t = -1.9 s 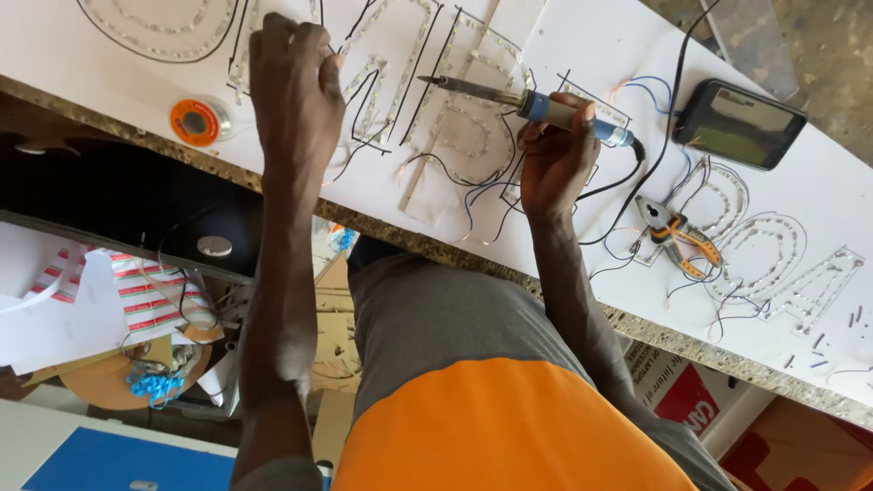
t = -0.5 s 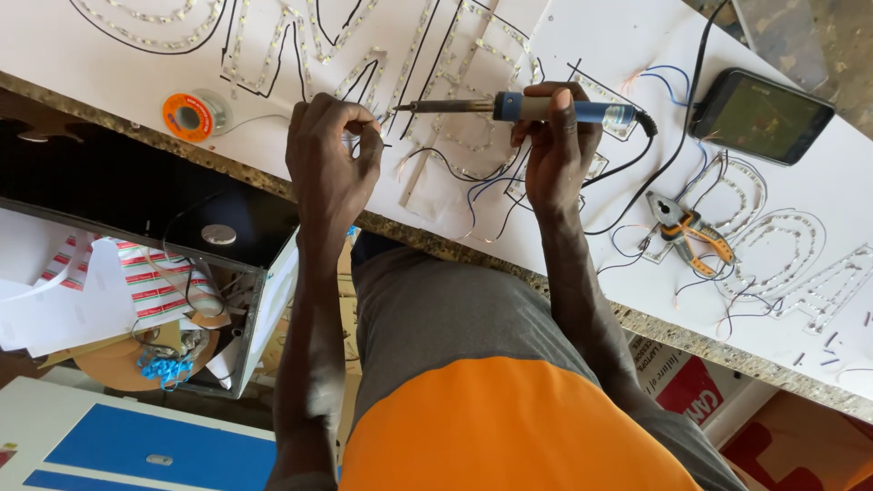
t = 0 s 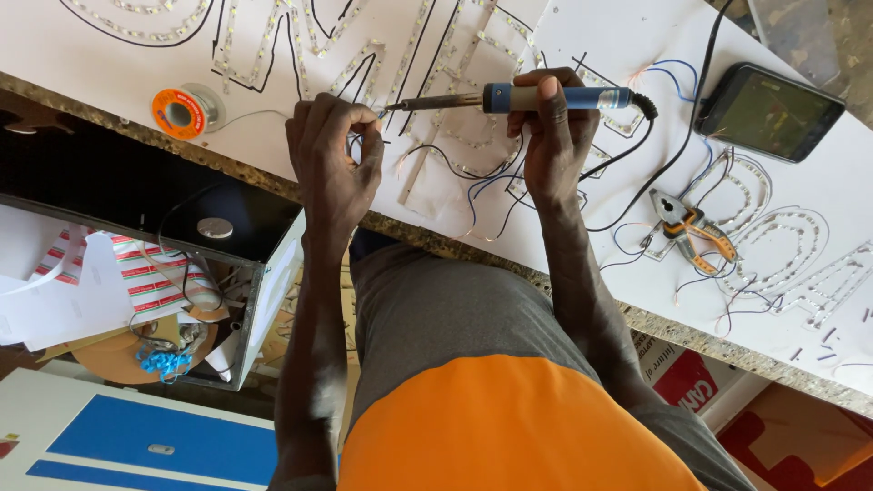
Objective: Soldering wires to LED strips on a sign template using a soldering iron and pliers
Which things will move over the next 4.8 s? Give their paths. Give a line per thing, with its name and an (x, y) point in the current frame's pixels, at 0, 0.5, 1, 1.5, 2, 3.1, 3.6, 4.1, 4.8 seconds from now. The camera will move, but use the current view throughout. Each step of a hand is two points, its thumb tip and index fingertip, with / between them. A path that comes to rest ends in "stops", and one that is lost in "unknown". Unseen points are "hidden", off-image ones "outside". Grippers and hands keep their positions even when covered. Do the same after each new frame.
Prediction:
right hand: (549, 81)/(520, 87) (546, 84)/(517, 89) (545, 91)/(516, 91) (543, 91)/(517, 91) (544, 97)/(518, 96) (544, 99)/(520, 96) (554, 97)/(527, 92) stops

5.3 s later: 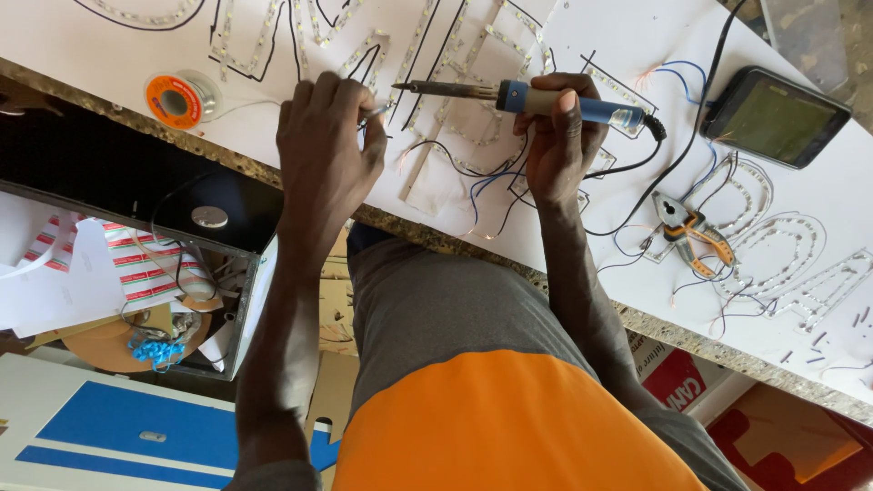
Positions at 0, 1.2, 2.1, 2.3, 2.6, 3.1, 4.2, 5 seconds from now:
blue and grey soldering iron: (517, 97) (534, 90) (595, 131) (652, 117) (711, 146) (667, 160) (691, 143) (695, 146)
orange and black pliers: (689, 229) (689, 229) (689, 229) (689, 229) (689, 229) (710, 252) (845, 315) (675, 239)
short blue wire: (367, 120) (404, 156) (573, 267) (611, 246) (636, 263) (606, 268) (626, 254) (631, 259)
left hand: (368, 122)/(365, 114) (403, 163)/(400, 159) (593, 227)/(597, 219) (646, 207)/(647, 197) (690, 235)/(694, 226) (660, 239)/(676, 231) (678, 226)/(688, 220) (682, 231)/(683, 226)
right hand: (568, 95)/(540, 89) (592, 90)/(557, 83) (561, 255)/(590, 137) (584, 215)/(684, 171) (677, 258)/(712, 241) (759, 257)/(791, 238) outside/(855, 283) (636, 265)/(665, 219)

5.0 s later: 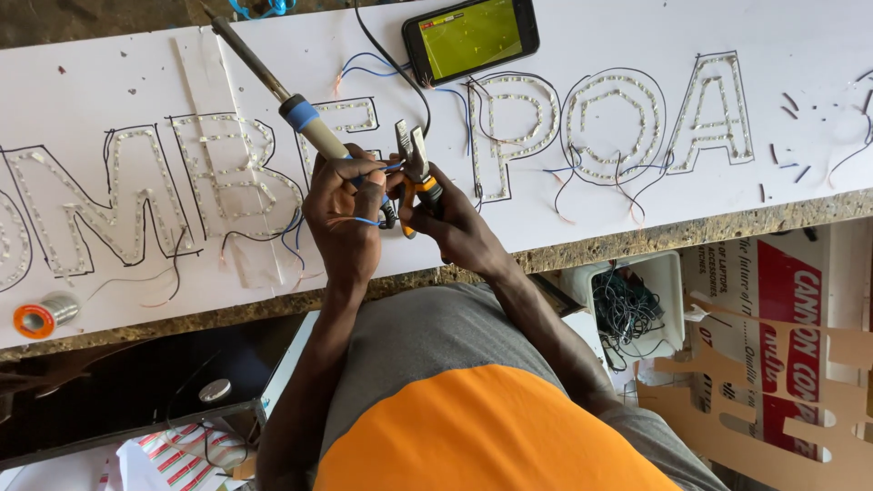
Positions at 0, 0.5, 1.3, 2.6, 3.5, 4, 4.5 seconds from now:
blue and grey soldering iron: (301, 115) (314, 106) (314, 92) (320, 91) (330, 94) (296, 103) (297, 106)
orange and black pliers: (420, 177) (425, 173) (428, 166) (430, 169) (435, 174) (449, 167) (449, 171)
short blue wire: (363, 220) (376, 211) (381, 206) (382, 206) (386, 209) (361, 211) (362, 212)
left hand: (381, 171)/(383, 168) (394, 168)/(396, 164) (396, 159)/(399, 154) (394, 160)/(401, 155) (400, 163)/(406, 155) (373, 164)/(377, 160) (374, 166)/(378, 163)
right hand: (402, 219)/(395, 170) (404, 209)/(398, 161) (409, 196)/(400, 163) (413, 199)/(404, 168) (407, 198)/(415, 176) (440, 188)/(451, 154) (443, 193)/(450, 158)

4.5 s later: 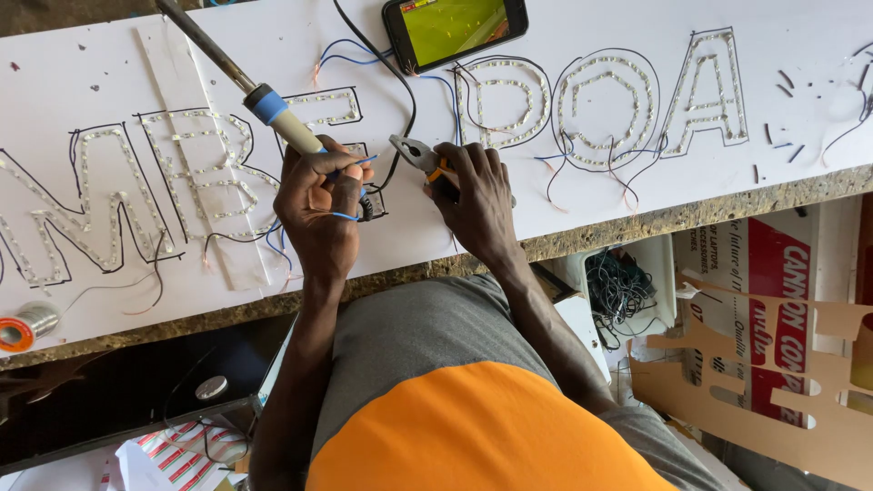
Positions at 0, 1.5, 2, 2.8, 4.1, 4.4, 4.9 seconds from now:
blue and grey soldering iron: (269, 106) (120, 116) (6, 176) (148, 86) (146, 162) (113, 162) (120, 160)
short blue wire: (345, 215) (242, 242) (195, 247) (152, 343) (173, 268) (181, 268) (181, 269)
left hand: (355, 167)/(359, 163) (211, 191)/(230, 182) (142, 200)/(152, 193) (82, 306)/(86, 288) (125, 247)/(123, 248) (137, 248)/(128, 247) (138, 250)/(126, 248)
right hand: (431, 188)/(436, 152) (297, 248)/(292, 235) (242, 215)/(206, 156) (244, 116)/(227, 74) (123, 113)/(165, 123) (74, 112)/(131, 125) (82, 109)/(136, 121)

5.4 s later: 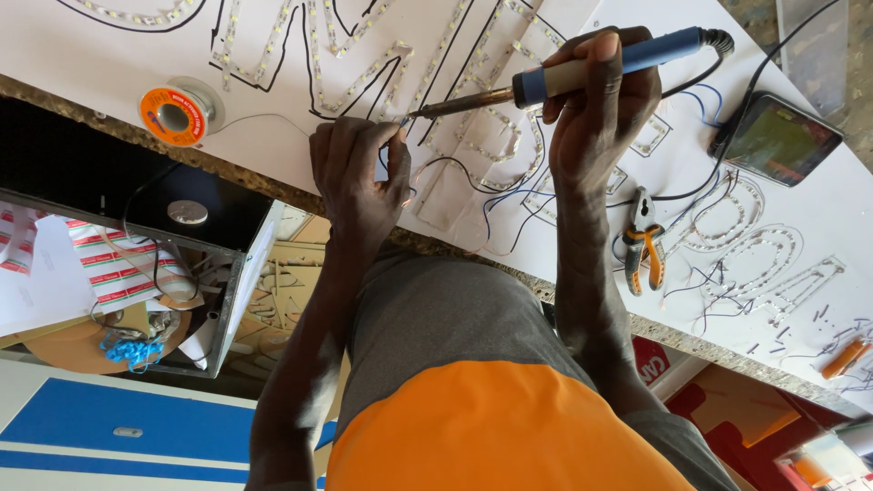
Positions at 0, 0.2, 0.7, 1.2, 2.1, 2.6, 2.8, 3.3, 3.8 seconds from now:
blue and grey soldering iron: (537, 85) (532, 85) (537, 89) (597, 49) (681, 25) (617, 125) (616, 138) (607, 155) (609, 172)
left hand: (390, 131)/(396, 130) (392, 131)/(396, 131) (388, 131)/(396, 131) (390, 132)/(398, 132) (389, 146)/(399, 144) (400, 157)/(379, 132) (392, 179)/(372, 150) (334, 180)/(348, 169) (240, 168)/(245, 167)
right hand: (610, 41)/(581, 62) (602, 41)/(573, 62) (610, 48)/(581, 64) (687, 23)/(658, 28) (762, 38)/(729, 42) (696, 130)/(665, 135) (688, 142)/(662, 142) (677, 158)/(651, 156) (675, 173)/(649, 173)

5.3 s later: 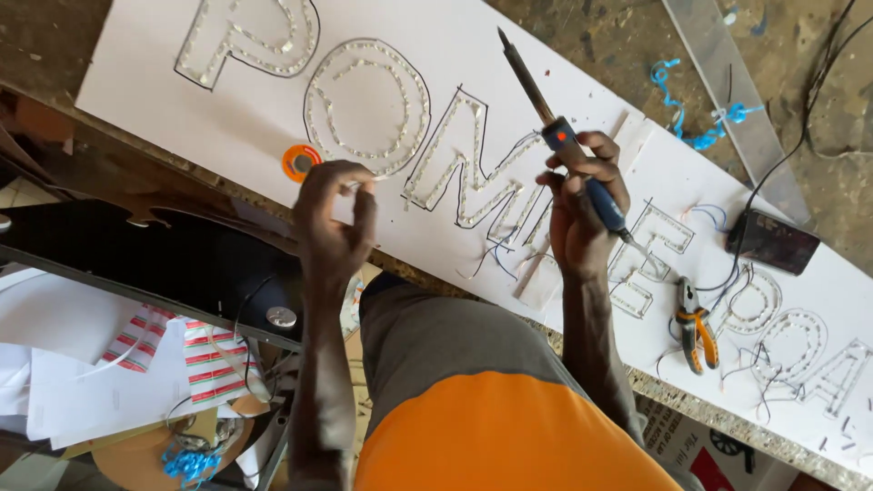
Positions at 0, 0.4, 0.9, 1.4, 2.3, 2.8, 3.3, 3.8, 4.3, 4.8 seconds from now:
blue and grey soldering iron: (562, 139) (505, 158) (464, 189) (484, 182) (515, 179) (498, 184) stops
orange spool of solder wire: (303, 162) (308, 172) (321, 185) (320, 185) (316, 176) stops
left hand: (362, 184)/(371, 180) (409, 232)/(414, 235) (436, 244)/(441, 246) (444, 228)/(452, 232) (386, 177)/(383, 182) (388, 178)/(385, 185) stops
right hand: (573, 178)/(571, 173) (496, 207)/(484, 197) (455, 241)/(445, 231) (466, 225)/(462, 226) (532, 187)/(541, 178) (515, 187)/(523, 183) (515, 183)/(521, 180) stops

